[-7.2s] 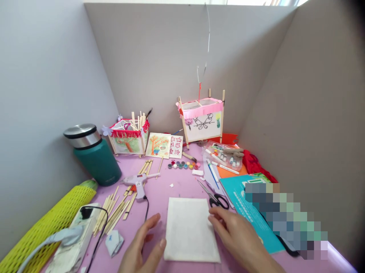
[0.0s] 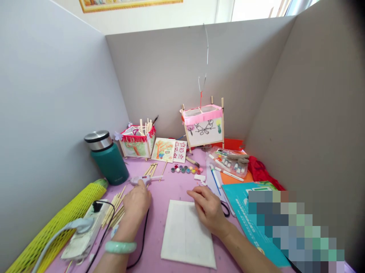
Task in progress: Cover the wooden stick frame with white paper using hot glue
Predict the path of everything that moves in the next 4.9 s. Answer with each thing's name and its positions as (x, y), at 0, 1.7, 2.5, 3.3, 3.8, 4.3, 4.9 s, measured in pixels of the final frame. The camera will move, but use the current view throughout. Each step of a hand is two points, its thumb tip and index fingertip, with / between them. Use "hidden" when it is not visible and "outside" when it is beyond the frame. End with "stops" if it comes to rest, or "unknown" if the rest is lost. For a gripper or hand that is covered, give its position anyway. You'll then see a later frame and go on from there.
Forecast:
lilac hot glue gun: (141, 180) (124, 219) (136, 196) stops
wooden stick frame bundle tied with black bands: (151, 171) (154, 158) (194, 176) (178, 170) (176, 170) stops
left hand: (147, 189)/(143, 187) (126, 238)/(122, 222) (121, 212)/(124, 204) (173, 186)/(172, 173) (187, 169)/(184, 170) (188, 164)/(187, 168) (182, 169)/(179, 167)
right hand: (199, 199)/(187, 193) (148, 159)/(145, 162) (188, 173)/(185, 174) (170, 176)/(167, 178) unknown

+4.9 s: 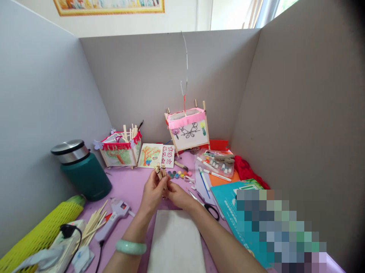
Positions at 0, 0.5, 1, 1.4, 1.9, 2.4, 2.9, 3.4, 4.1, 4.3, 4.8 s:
left hand: (167, 176)/(166, 173) (167, 179)/(165, 174) (166, 180)/(168, 173) (160, 178)/(161, 171) (162, 179)/(162, 174) (162, 180)/(164, 175) (162, 181)/(163, 176) stops
right hand: (158, 191)/(155, 183) (161, 186)/(156, 180) (162, 188)/(159, 191) (160, 192)/(159, 192) (163, 192)/(161, 190) (163, 192)/(162, 190) (163, 193)/(162, 191) (166, 188)/(164, 186) (166, 194)/(163, 195) (165, 195)/(162, 195) (163, 196)/(161, 197)

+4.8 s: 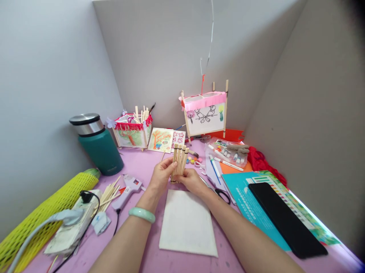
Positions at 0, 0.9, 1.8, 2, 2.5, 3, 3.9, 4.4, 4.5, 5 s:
wooden stick frame bundle tied with black bands: (179, 163) (178, 164) (177, 164) (176, 163) (160, 160) stops
left hand: (179, 163)/(180, 157) (185, 161)/(184, 157) (186, 162)/(184, 159) (183, 162)/(181, 158) (157, 152)/(156, 148) (156, 152)/(154, 149) stops
right hand: (174, 177)/(172, 178) (172, 179)/(172, 180) (174, 177)/(173, 178) (174, 179)/(173, 177) (177, 174)/(174, 175) (175, 173)/(175, 173) (174, 173)/(176, 173) (174, 172)/(174, 171) (175, 172)/(174, 171) (174, 176)/(174, 176)

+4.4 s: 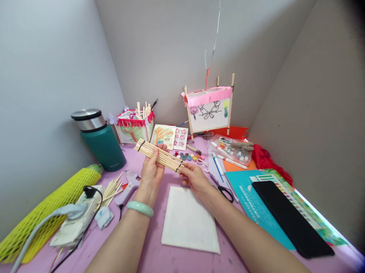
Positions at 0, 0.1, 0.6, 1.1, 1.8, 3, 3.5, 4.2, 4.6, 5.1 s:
wooden stick frame bundle tied with black bands: (160, 156) (160, 156) (160, 158) (160, 156) (159, 155) (176, 160) (180, 161) (180, 162) (180, 162) (190, 155)
left hand: (157, 149)/(157, 146) (157, 149)/(157, 146) (157, 150)/(156, 146) (158, 149)/(156, 146) (156, 147)/(156, 144) (182, 159)/(183, 155) (188, 160)/(190, 158) (188, 155)/(188, 155) (189, 156)/(191, 154) (184, 167)/(182, 169)
right hand: (177, 169)/(176, 167) (177, 169)/(176, 168) (176, 173)/(177, 173) (175, 172)/(175, 170) (174, 175)/(174, 171) (177, 173)/(177, 174) (173, 175)/(173, 175) (175, 176)/(172, 171) (173, 172)/(173, 172) (180, 160)/(181, 161)

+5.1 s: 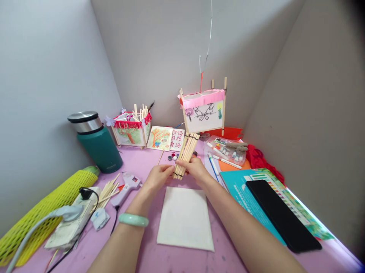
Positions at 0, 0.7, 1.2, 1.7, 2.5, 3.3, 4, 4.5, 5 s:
wooden stick frame bundle tied with black bands: (186, 155) (187, 153) (192, 149) (193, 148) stops
right hand: (176, 161)/(177, 162) (177, 159)/(179, 161) (180, 153)/(182, 158) stops

